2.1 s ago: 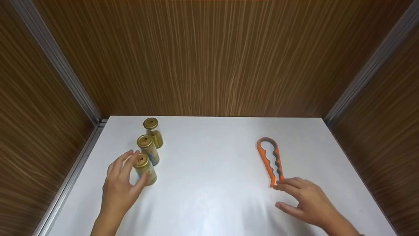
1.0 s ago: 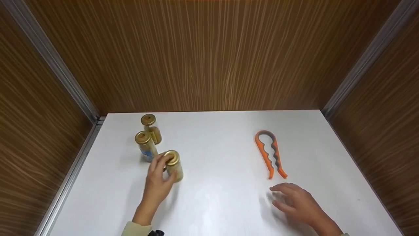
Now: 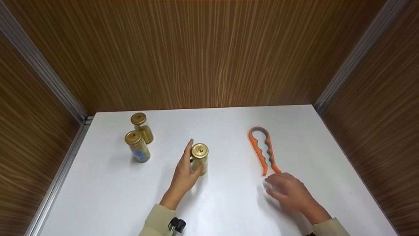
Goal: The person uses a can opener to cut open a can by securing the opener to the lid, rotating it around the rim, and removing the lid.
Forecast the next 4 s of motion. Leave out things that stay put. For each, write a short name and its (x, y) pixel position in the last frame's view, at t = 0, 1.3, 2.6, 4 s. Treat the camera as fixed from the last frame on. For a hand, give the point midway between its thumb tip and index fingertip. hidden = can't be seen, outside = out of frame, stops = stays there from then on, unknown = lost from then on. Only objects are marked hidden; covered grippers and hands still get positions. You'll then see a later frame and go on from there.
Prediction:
small glass jar with blue label: (200, 160) (209, 155) (210, 159) (216, 161)
gold metal jar lid: (200, 151) (209, 146) (211, 150) (216, 153)
orange and gray jar opener: (263, 149) (263, 148) (262, 148) (244, 143)
left hand: (202, 151) (212, 152) (216, 157) (222, 153)
right hand: (270, 184) (269, 153) (271, 161) (256, 154)

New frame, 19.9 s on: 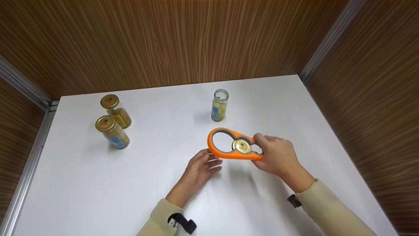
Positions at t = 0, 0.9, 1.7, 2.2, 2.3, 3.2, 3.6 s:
gold metal jar lid: (242, 146) (238, 149) (237, 150) (235, 149) (233, 149) (221, 140) (218, 132)
orange and gray jar opener: (238, 146) (234, 147) (233, 148) (231, 149) (230, 148) (239, 141) (245, 141)
left hand: (217, 152) (240, 143) (240, 144) (239, 145) (238, 144) (230, 138) (227, 130)
right hand: (258, 147) (254, 149) (254, 147) (250, 147) (249, 147) (258, 142) (264, 142)

